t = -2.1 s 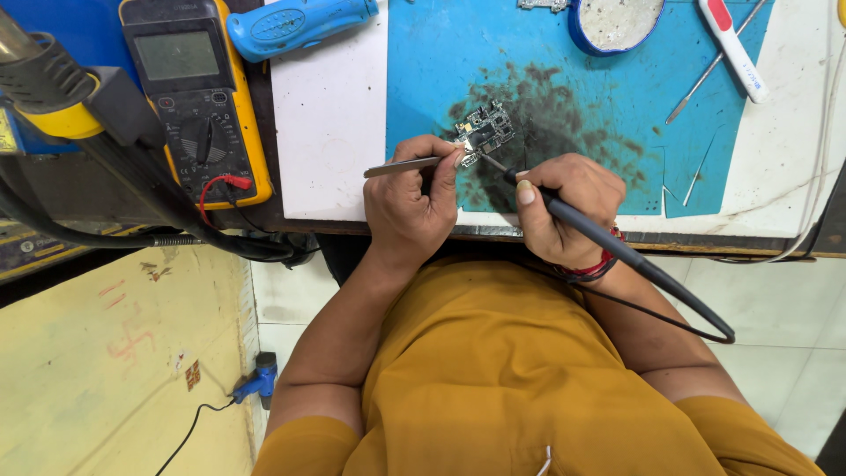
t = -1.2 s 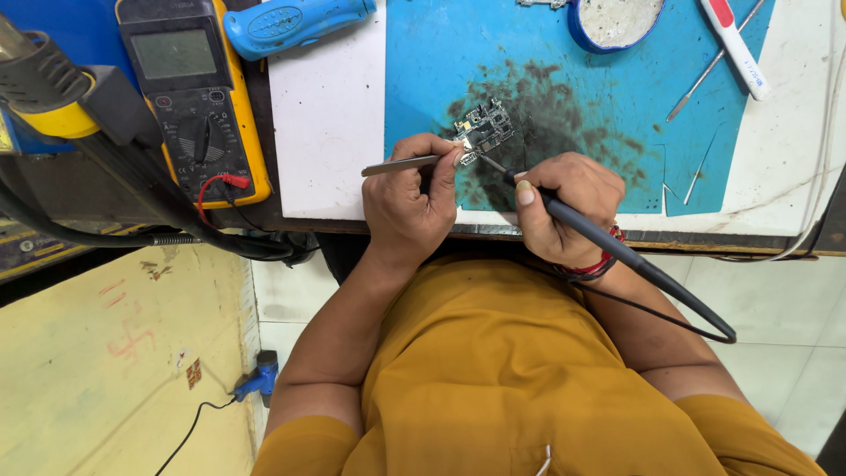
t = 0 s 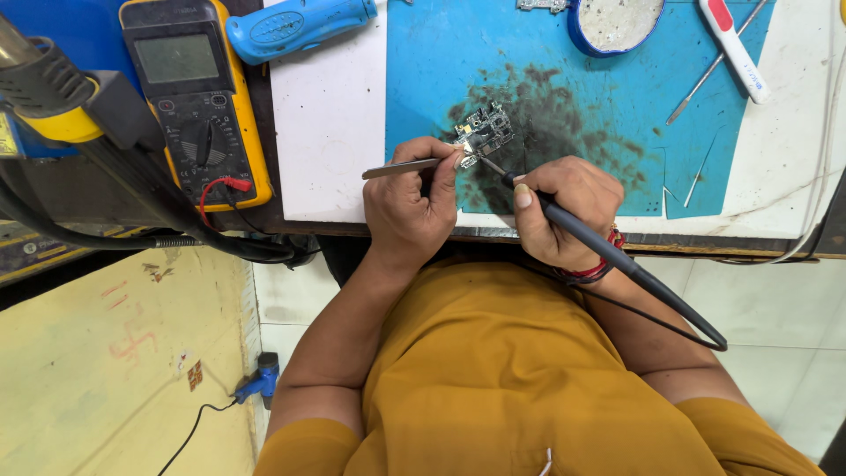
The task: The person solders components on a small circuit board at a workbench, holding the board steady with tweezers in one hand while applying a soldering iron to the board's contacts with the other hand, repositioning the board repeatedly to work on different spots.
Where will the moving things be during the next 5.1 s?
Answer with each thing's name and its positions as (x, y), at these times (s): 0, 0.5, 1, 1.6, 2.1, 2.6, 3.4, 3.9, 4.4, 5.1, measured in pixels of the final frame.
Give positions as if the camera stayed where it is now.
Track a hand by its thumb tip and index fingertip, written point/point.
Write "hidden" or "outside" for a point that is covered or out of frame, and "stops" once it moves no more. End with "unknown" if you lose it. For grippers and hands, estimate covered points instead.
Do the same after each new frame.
dark gray soldering iron: (584, 234) (585, 235) (585, 235) (585, 231) (587, 232) (589, 228) (595, 73) (615, 61) (634, 49) (593, 218)
metal tweezers: (411, 165) (412, 166) (412, 165) (410, 165) (410, 165) (408, 160) (381, 123) (401, 132) stops
left hand: (459, 154)/(448, 149) (460, 154)/(449, 150) (461, 153)/(449, 151) (459, 152)/(448, 148) (460, 151)/(448, 150) (457, 150)/(447, 148) (435, 115)/(426, 109) (454, 127)/(441, 120) stops
right hand: (521, 180)/(531, 185) (524, 178)/(532, 185) (524, 180)/(532, 186) (524, 179)/(533, 185) (523, 179)/(534, 186) (525, 174)/(532, 170) (569, 25)/(582, 8) unknown

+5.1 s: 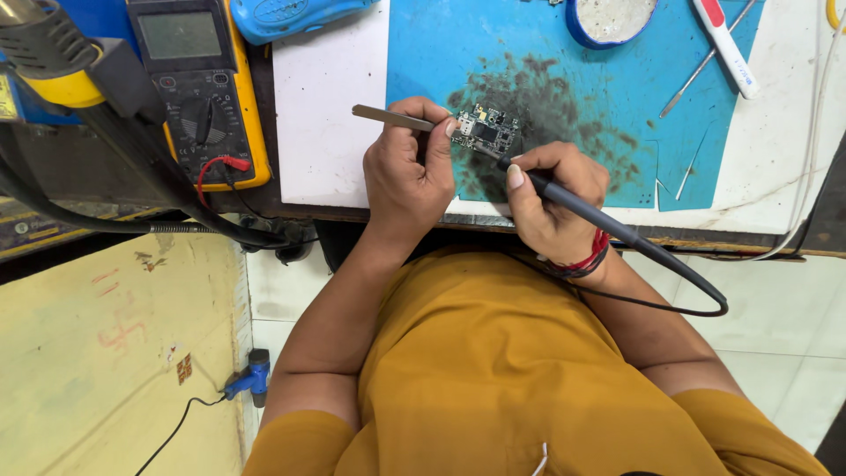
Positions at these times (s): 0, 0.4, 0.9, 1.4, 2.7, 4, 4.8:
dark gray soldering iron: (587, 212) (588, 211) (586, 207) (586, 209) (584, 212) (605, 174) (603, 177)
right hand: (515, 164)/(524, 164) (514, 164)/(521, 164) (516, 159)/(523, 159) (513, 163)/(522, 163) (513, 166)/(520, 164) (526, 145)/(531, 149) (522, 144)/(529, 151)

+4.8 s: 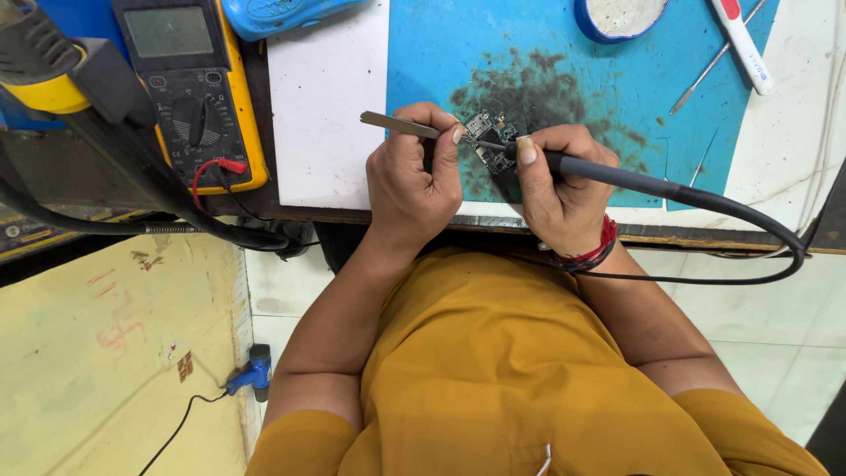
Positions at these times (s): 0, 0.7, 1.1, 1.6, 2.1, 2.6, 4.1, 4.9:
dark gray soldering iron: (609, 175) (608, 176) (609, 187) (602, 186) (528, 164) (570, 157) (582, 226) (581, 230)
right hand: (525, 141)/(533, 147) (522, 141)/(530, 148) (530, 147)/(532, 151) (521, 146)/(527, 153) (486, 165)/(512, 125) (536, 145)/(576, 91) (520, 173)/(533, 176) (520, 174)/(532, 178)

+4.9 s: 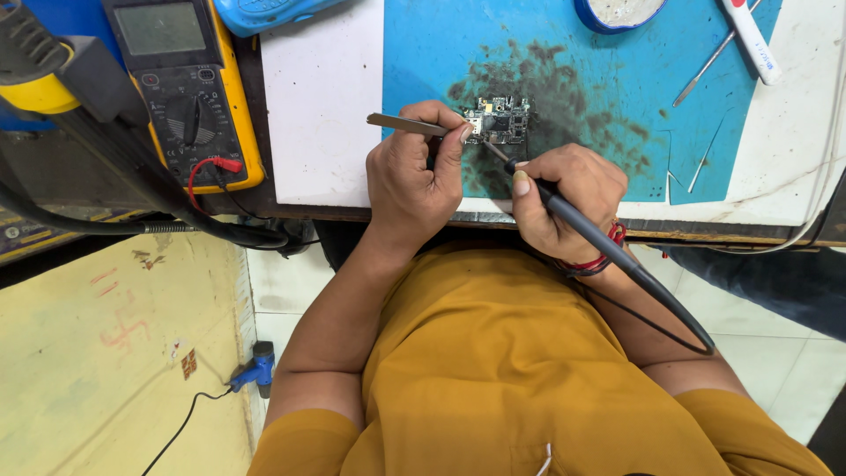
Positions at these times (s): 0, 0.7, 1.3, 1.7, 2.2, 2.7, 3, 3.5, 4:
dark gray soldering iron: (583, 225) (581, 227) (578, 227) (576, 228) (579, 228) (526, 154) (546, 169) (618, 190) (612, 189)
small circuit board: (497, 122) (497, 122) (496, 120) (497, 120) (496, 120) (491, 120) (495, 138) stops
right hand: (520, 169)/(533, 172) (518, 169)/(530, 172) (517, 169)/(529, 172) (517, 171)/(528, 172) (518, 170)/(530, 173) (505, 145)/(508, 93) (509, 144)/(544, 105) (540, 149)/(543, 152) (528, 145)/(534, 152)

